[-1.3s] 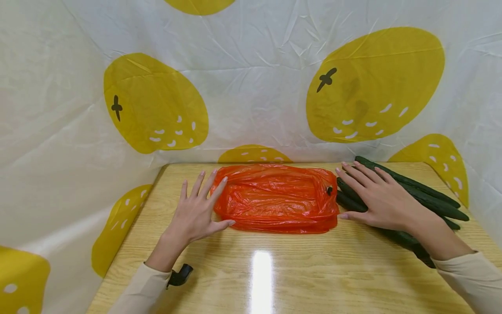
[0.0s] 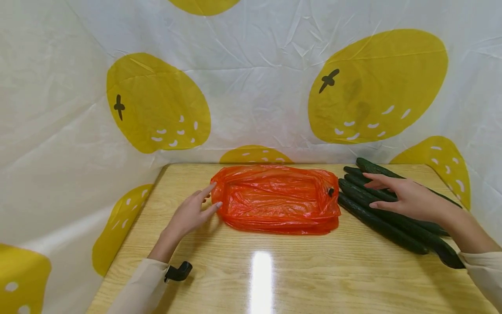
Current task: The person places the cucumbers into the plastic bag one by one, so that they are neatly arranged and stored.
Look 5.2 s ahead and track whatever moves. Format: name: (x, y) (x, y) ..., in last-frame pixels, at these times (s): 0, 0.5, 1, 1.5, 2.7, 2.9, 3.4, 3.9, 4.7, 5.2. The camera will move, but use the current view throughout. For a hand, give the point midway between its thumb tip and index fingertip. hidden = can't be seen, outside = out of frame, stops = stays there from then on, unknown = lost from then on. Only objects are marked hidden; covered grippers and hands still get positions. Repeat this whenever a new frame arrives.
right hand: (374, 191) (382, 202) (387, 211) (385, 212) (386, 213) (386, 213) (385, 212) (386, 214) stops

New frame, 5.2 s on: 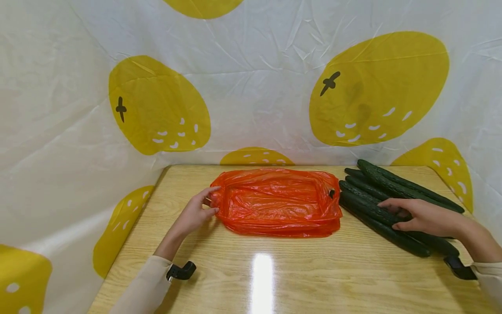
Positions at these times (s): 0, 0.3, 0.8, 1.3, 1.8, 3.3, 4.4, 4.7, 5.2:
dark green cucumber: (386, 215) (386, 211) (379, 204) (366, 197) (351, 189) (309, 185) (287, 185) (283, 189) (280, 197)
right hand: (390, 218) (389, 211) (384, 201) (371, 195) (356, 189) (313, 185) (291, 187) (288, 189) (283, 198)

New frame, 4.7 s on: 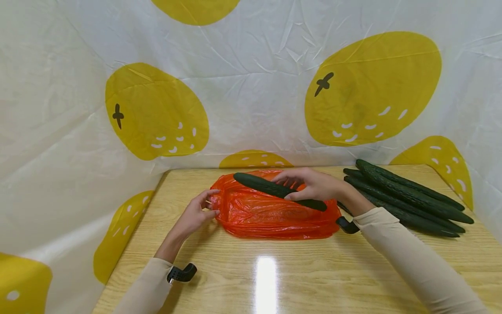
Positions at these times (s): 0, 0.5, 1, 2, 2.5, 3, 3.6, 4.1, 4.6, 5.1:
dark green cucumber: (280, 191) (278, 199) (276, 207) (273, 218) (273, 222) stops
right hand: (285, 191) (281, 200) (277, 208) (271, 218) (271, 221) (280, 218) (301, 220) (319, 221) (335, 216) (348, 213)

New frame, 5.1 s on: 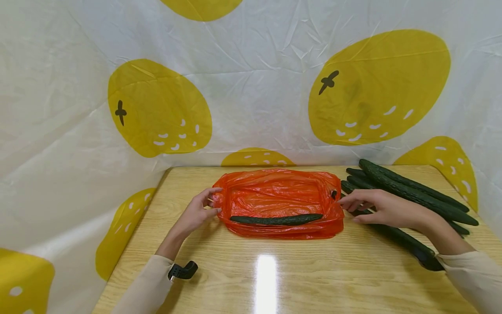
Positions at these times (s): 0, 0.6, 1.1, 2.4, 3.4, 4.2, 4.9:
right hand: (351, 213) (367, 210) (375, 211) (382, 218) (376, 219) stops

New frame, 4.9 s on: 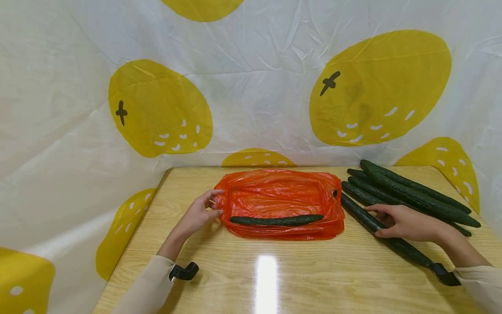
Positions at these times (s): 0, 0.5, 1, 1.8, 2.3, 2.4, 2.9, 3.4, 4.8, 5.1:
dark green cucumber: (384, 233) (386, 228) (385, 212) (373, 203) (360, 198) (357, 197) (343, 195) (329, 196) (292, 200) (288, 203)
right hand: (375, 223) (380, 220) (385, 206) (374, 200) (360, 196) (357, 195) (342, 194) (330, 195) (299, 201) (294, 204)

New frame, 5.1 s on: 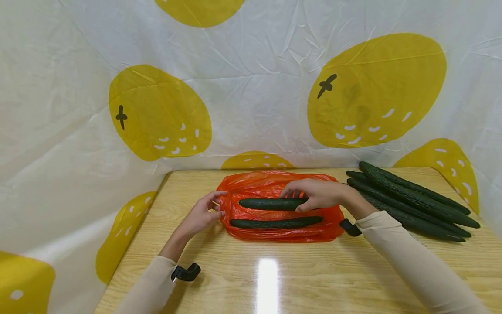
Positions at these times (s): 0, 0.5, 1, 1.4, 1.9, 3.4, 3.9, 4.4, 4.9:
dark green cucumber: (286, 204) (281, 208) (278, 212) stops
right hand: (293, 206) (288, 209) (284, 213) (283, 215) (283, 215) (298, 213) (304, 212) (304, 214) (313, 215)

